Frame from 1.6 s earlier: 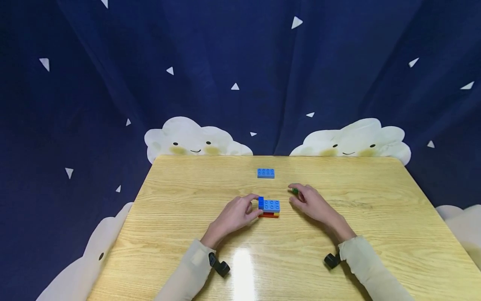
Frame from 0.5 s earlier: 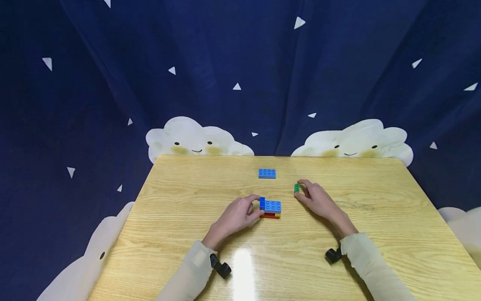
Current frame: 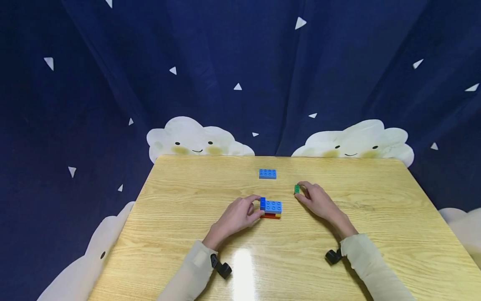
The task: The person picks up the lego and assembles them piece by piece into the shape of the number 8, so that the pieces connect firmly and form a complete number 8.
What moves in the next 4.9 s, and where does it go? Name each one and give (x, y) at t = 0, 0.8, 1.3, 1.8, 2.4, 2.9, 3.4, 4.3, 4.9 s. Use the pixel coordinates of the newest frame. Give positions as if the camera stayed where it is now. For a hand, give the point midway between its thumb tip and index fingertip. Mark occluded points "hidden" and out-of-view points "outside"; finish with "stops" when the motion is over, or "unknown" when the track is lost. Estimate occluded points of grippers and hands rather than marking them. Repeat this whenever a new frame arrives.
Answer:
small green lego brick: (297, 190) (294, 193) (291, 196) (287, 197) (283, 199) (281, 201) stops
right hand: (298, 189) (294, 194) (292, 197) (288, 198) (284, 201) (282, 203) stops

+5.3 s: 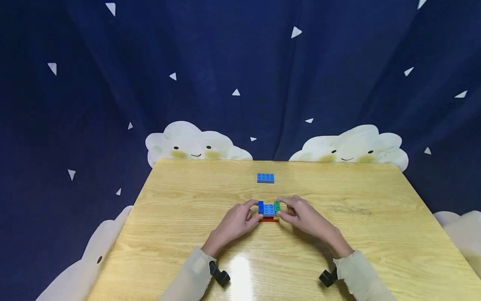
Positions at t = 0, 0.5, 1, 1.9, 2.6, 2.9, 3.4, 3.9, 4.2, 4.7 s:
left hand: (263, 209) (264, 207) (262, 204) (259, 179) (262, 178) (263, 179) (259, 183) (257, 186) stops

